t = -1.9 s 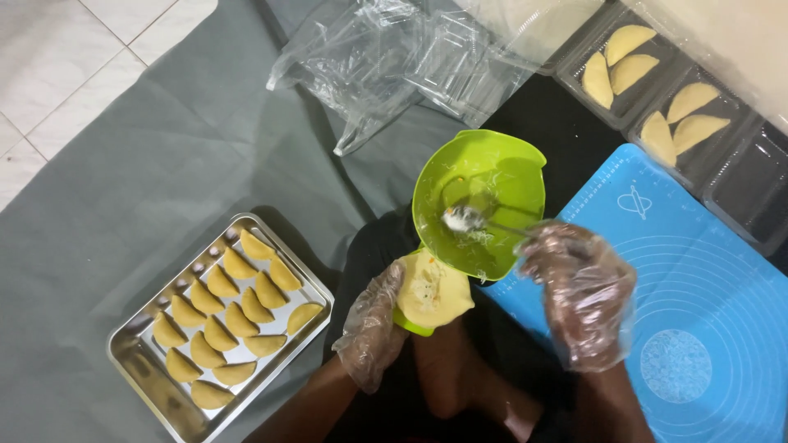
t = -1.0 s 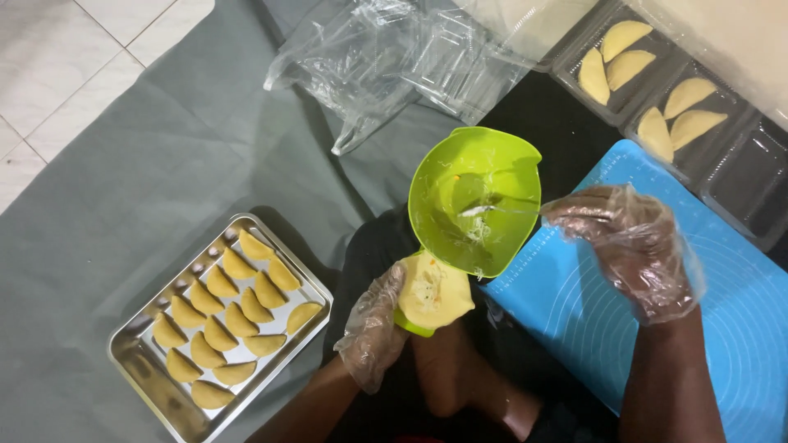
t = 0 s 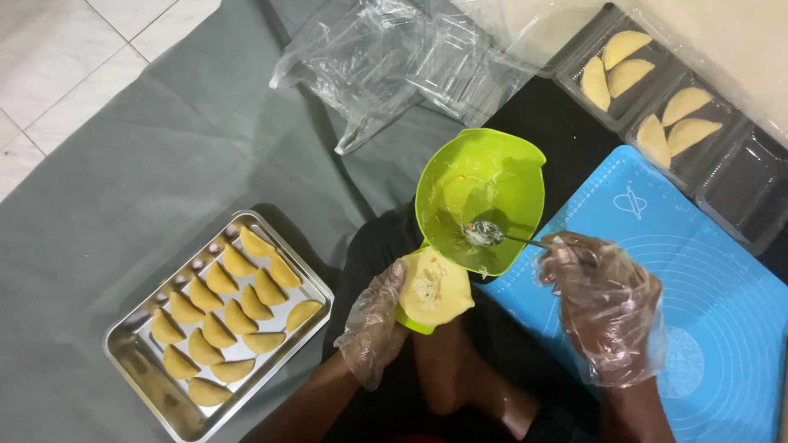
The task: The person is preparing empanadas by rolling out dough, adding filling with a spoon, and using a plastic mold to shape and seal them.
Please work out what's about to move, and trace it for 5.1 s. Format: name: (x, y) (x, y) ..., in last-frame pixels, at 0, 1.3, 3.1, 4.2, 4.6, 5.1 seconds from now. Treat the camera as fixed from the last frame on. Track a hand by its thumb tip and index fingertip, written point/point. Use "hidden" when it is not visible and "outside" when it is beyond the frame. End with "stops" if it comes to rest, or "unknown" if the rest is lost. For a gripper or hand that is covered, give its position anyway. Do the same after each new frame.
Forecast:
metal spoon: (510, 237) (494, 246) (536, 244) (503, 222) (499, 212) (498, 203)
green plastic empanada mold: (426, 297) (427, 298) (436, 320) (438, 310) (437, 313) (466, 337)
dough round with filling: (435, 288) (436, 289) (441, 318) (443, 309) (442, 312) (470, 337)
left hand: (403, 269)/(419, 262) (399, 265)/(417, 261) (407, 293)/(425, 294) (409, 284)/(425, 282) (407, 290)/(423, 283) (436, 309)/(446, 288)
right hand: (557, 239)/(553, 235) (558, 274)/(539, 260) (594, 351)/(586, 306) (565, 231)/(559, 223) (578, 209)/(569, 205) (591, 303)/(572, 290)

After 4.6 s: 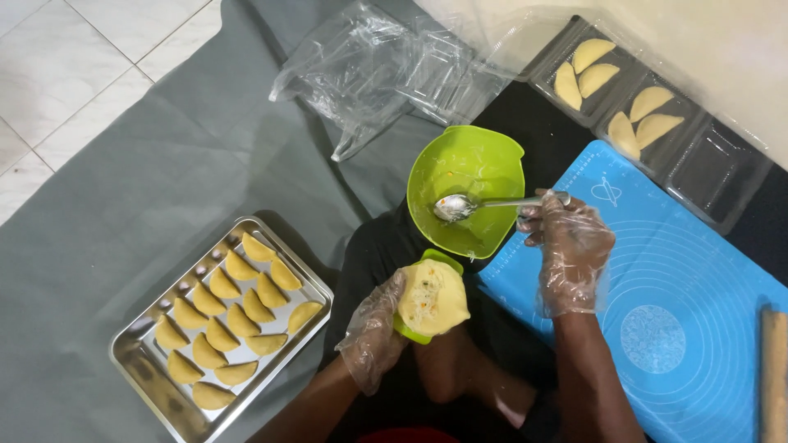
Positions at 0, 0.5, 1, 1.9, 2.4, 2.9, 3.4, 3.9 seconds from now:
green plastic empanada mold: (428, 298) (457, 322) (506, 366) (509, 368) (569, 389) (679, 312) (722, 272) (732, 253)
dough round with filling: (433, 297) (461, 321) (511, 368) (507, 374) hidden hidden hidden hidden
left hand: (399, 275)/(415, 272) (428, 295)/(437, 277) (480, 324)/(485, 318) (531, 330)/(534, 329) (589, 365)/(577, 350) (697, 299)/(686, 273) (758, 266)/(733, 229) (777, 267)/(760, 237)
right hand: (550, 193)/(543, 190) (568, 280)/(552, 271) (582, 362)/(569, 357) (564, 395)/(571, 378) (575, 427)/(584, 409) (732, 325)/(739, 307) (757, 250)/(765, 235) (748, 222)/(760, 214)

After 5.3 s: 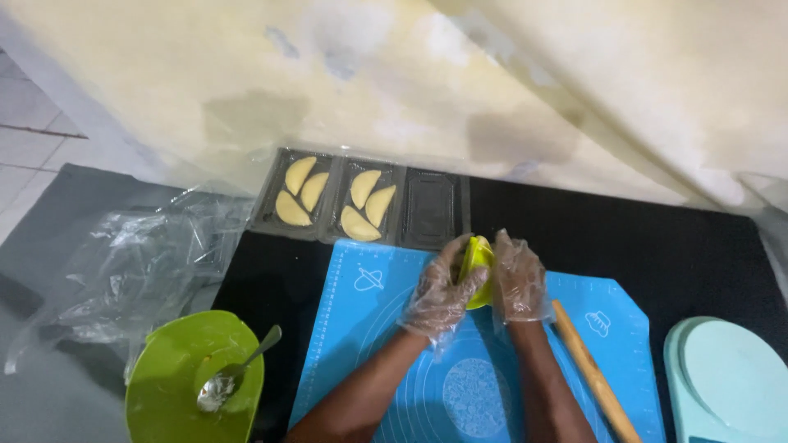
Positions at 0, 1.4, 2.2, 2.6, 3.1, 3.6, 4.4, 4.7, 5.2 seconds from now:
green plastic empanada mold: (477, 271) (473, 272) (476, 280) (473, 278) (481, 286) (479, 284) (479, 287) (483, 301) (481, 305)
dough round with filling: hidden (459, 253) (465, 271) (462, 270) (470, 280) hidden hidden hidden hidden
left hand: (490, 266)/(472, 233) (471, 257)/(453, 229) (486, 267)/(476, 255) (484, 267)/(474, 259) (502, 283)/(488, 257) (496, 274)/(486, 269) (495, 283)/(482, 260) (504, 287)/(492, 275) (505, 289)/(493, 289)
right hand: (468, 264)/(476, 239) (470, 280)/(467, 247) (473, 272)/(463, 237) (479, 273)/(469, 236) (507, 281)/(498, 242) (500, 243)/(500, 228) (498, 244)/(503, 252) (493, 247)/(497, 272) (484, 263)/(493, 245)

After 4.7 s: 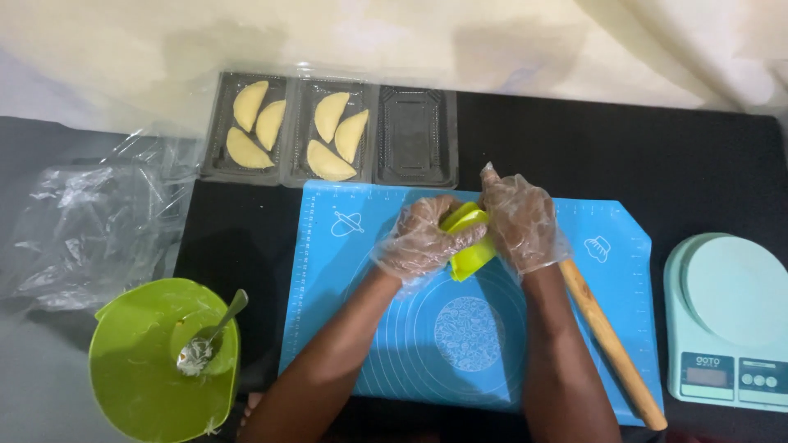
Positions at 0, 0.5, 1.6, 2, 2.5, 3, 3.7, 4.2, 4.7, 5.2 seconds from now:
green plastic empanada mold: (468, 239) (465, 243) (470, 217) (472, 214) (473, 220) (475, 209) (460, 224) (458, 230) (454, 221) (456, 224)
left hand: (489, 224)/(476, 210) (491, 227)/(478, 226) (488, 222)/(473, 198) (487, 224)/(470, 195) (495, 229)/(476, 202) (483, 225)/(454, 183) (487, 209)/(473, 198) (480, 211)/(463, 208) (459, 201)/(443, 196) (469, 198)/(457, 205)
right hand: (478, 177)/(483, 203) (468, 196)/(478, 174) (506, 152)/(481, 176) (521, 148)/(491, 170) (535, 157)/(489, 186) (535, 147)/(490, 166) (485, 167)/(471, 193) (461, 188)/(465, 203) (493, 158)/(463, 183) (477, 165)/(461, 189)

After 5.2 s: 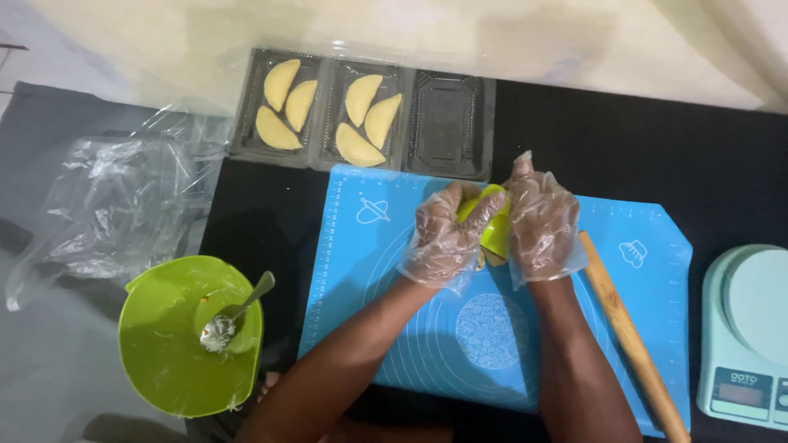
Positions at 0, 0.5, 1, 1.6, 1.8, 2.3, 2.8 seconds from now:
green plastic empanada mold: (489, 219) (488, 226) (490, 212) (482, 230) (480, 229) (503, 242) outside
left hand: (507, 194)/(493, 199) (498, 204)/(484, 217) (494, 185)/(486, 196) (499, 200)/(483, 214) (496, 197)/(480, 213) (497, 206)/(478, 224) outside/(437, 402)
right hand: (515, 158)/(495, 183) (502, 165)/(493, 188) (521, 160)/(507, 185) (502, 178)/(503, 193) (500, 179)/(502, 188) (554, 233)/(537, 223) outside/(516, 433)

